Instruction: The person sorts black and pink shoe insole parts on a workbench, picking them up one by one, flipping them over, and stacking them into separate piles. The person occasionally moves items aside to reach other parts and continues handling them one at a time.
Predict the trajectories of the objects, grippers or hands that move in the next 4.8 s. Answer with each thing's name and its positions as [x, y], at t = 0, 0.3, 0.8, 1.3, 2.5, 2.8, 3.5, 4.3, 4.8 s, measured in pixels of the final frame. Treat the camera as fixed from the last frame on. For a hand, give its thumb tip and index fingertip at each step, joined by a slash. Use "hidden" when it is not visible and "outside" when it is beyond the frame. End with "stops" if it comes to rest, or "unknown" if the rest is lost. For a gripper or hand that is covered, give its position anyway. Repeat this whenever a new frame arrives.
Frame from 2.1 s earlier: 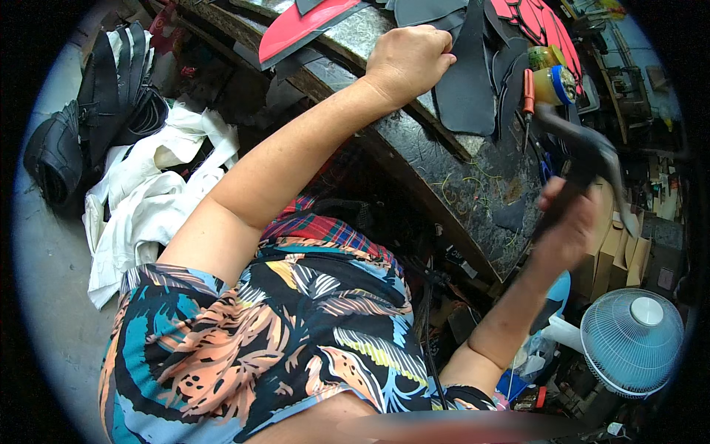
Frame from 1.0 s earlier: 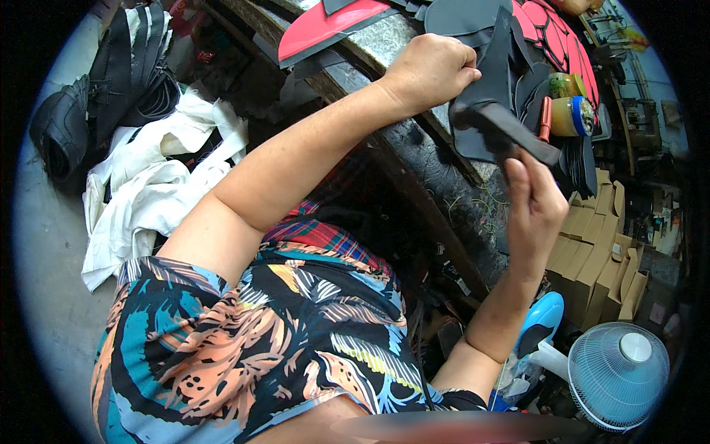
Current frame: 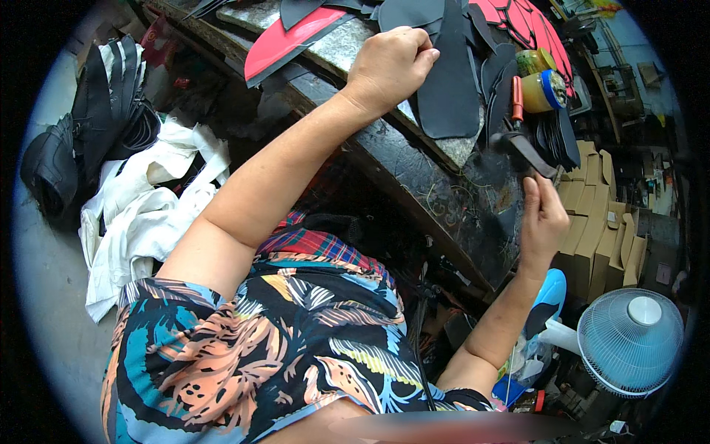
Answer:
cobbler's hammer: [524, 164] [494, 150] [503, 154] [509, 162] [498, 143] [544, 152] [492, 164] [544, 144] [546, 143]
flared black leather piece: [448, 87] [447, 86] [448, 88] [448, 91] [438, 111] [440, 103] [454, 101] [400, 165] [380, 176]
left hand: [436, 52]/[425, 46] [435, 53]/[423, 46] [435, 52]/[424, 48] [435, 54]/[424, 49] [440, 71]/[438, 62] [439, 63]/[436, 50] [448, 88]/[458, 56] [401, 135]/[414, 81] [377, 140]/[400, 94]
right hand: [529, 180]/[536, 173] [507, 168]/[509, 154] [512, 170]/[516, 162] [514, 178]/[518, 167] [506, 158]/[507, 146] [551, 182]/[548, 154] [501, 187]/[502, 169] [544, 172]/[545, 153] [549, 169]/[548, 150]

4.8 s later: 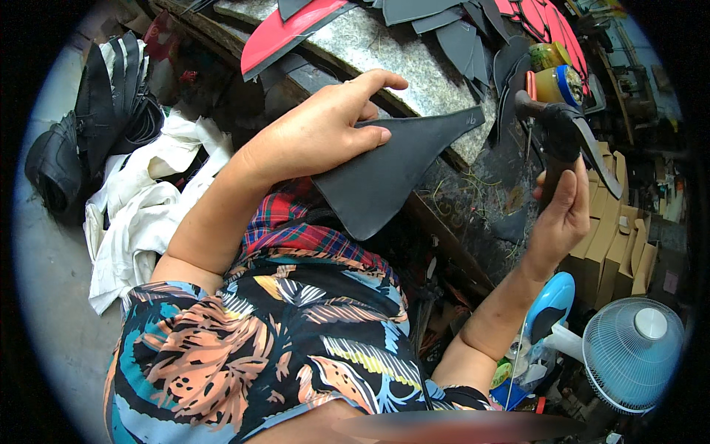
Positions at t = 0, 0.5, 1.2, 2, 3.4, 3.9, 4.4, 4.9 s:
cobbler's hammer: [560, 142] [535, 137] [545, 157] [508, 157] [520, 154] [528, 169] [526, 175] [524, 181]
flared black leather piece: [383, 172] [386, 173] [418, 154] [431, 110] [454, 85] [456, 83] [475, 72] [626, 111]
left hand: [380, 134]/[404, 85] [391, 130]/[421, 85] [432, 110]/[463, 76] [429, 74]/[441, 52] [447, 54]/[451, 38] [450, 51]/[452, 36] [452, 41]/[470, 32] [450, 57]/[461, 18]
right hand: [563, 170]/[562, 149] [537, 158]/[536, 143] [547, 185]/[544, 170] [509, 175]/[512, 162] [526, 174]/[533, 159] [527, 182]/[535, 167] [485, 122]/[496, 98] [645, 142]/[651, 134]

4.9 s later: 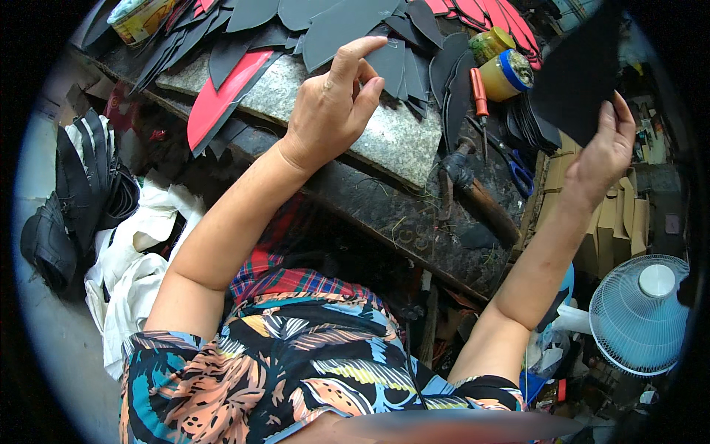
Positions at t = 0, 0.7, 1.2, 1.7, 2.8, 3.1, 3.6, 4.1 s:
large stack of black insole pieces: [451, 80] [451, 80] [449, 63] [448, 59] [452, 73] [454, 65] [449, 69] [453, 75]
left hand: [377, 83]/[378, 40] [384, 89]/[393, 74] [382, 89]/[388, 79] [380, 88]/[384, 80] [409, 58]/[423, 40] [419, 56]/[437, 47] [443, 129]/[436, 124] [445, 94]/[431, 63]
right hand: [606, 104]/[612, 93] [497, 85]/[509, 62] [425, 94]/[433, 70] [436, 99]/[433, 67] [466, 92]/[475, 62] [435, 101]/[456, 75] [473, 96]/[473, 79] [458, 98]/[466, 92]

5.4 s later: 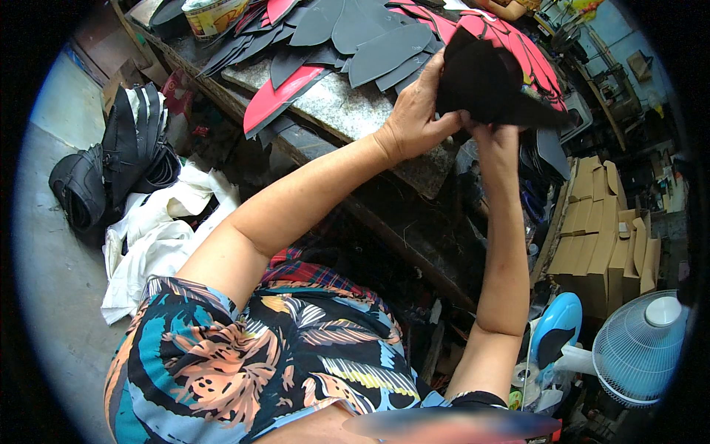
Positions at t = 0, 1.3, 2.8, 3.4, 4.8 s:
large stack of black insole pieces: [485, 80] [518, 83] [409, 74] stops
small bunch of black insole pieces: hidden hidden [454, 98] [545, 69] [452, 110]
left hand: [465, 121]/[449, 49] [486, 119]/[479, 64] [406, 75]/[395, 68] [404, 77]/[388, 74] [410, 79]/[392, 72]
right hand: [467, 116]/[493, 81] [504, 114]/[514, 95] [463, 84]/[472, 78] [576, 53]/[570, 41] [465, 100]/[484, 74]

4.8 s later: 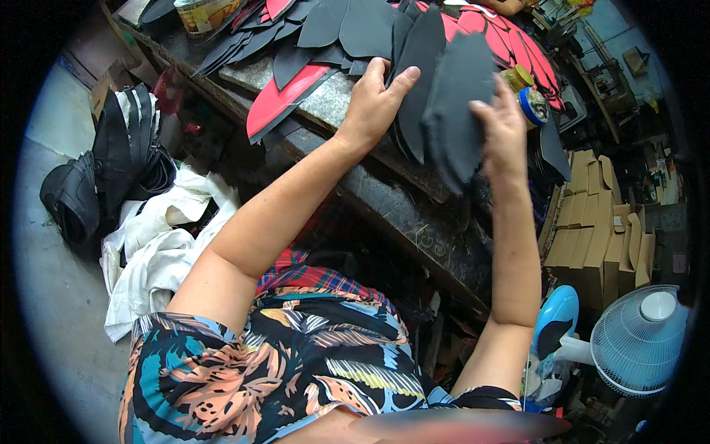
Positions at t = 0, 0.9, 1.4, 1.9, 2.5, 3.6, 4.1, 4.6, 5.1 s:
large stack of black insole pieces: [416, 78] [423, 92] [449, 79] [476, 103] stops
small bunch of black insole pieces: [420, 77] [420, 77] [420, 77] [420, 77] [419, 79] [413, 127] [471, 126] [482, 101] hidden
left hand: [417, 80]/[397, 72] [422, 80]/[396, 70] [444, 103]/[425, 72] [410, 93]/[403, 70] [407, 86]/[398, 67] [416, 104]/[416, 84] [436, 129]/[430, 95] [430, 134]/[432, 120] [378, 83]/[390, 60]
right hand: [472, 102]/[490, 75] [447, 113]/[464, 87] [447, 105]/[462, 76] [477, 94]/[498, 83] [406, 123]/[421, 80] [418, 160]/[429, 115] [478, 119]/[481, 97] [486, 90]/[500, 75] [424, 155]/[428, 123]

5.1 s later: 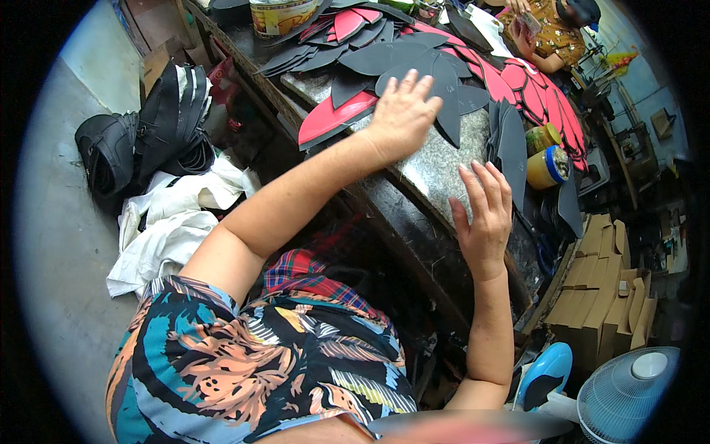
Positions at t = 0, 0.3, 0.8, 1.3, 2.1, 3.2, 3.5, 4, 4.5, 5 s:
black stitched lobed shoe upper: [419, 72] [429, 80] [448, 168] [414, 158] [210, 191] [167, 213] stops
black stitched lobed shoe upper: hidden hidden [421, 88] [421, 88] [421, 88] [421, 88] [430, 77] [410, 108] [446, 161] [445, 170]
left hand: [421, 121]/[436, 102] [430, 83]/[429, 79] [446, 227]/[463, 212] [423, 218]/[447, 185] [187, 202]/[178, 184] [376, 174]/[391, 141] [425, 115]/[424, 96] [428, 133]/[428, 126] [438, 236]/[451, 193] [441, 219]/[444, 163]
right hand: [453, 196]/[462, 167] [458, 197]/[468, 170] [514, 196]/[488, 167] [478, 205]/[488, 181] [425, 234]/[429, 172] [450, 207]/[458, 176] [443, 211]/[450, 182] [475, 190]/[482, 160] [461, 197]/[479, 160] [466, 195]/[480, 162]

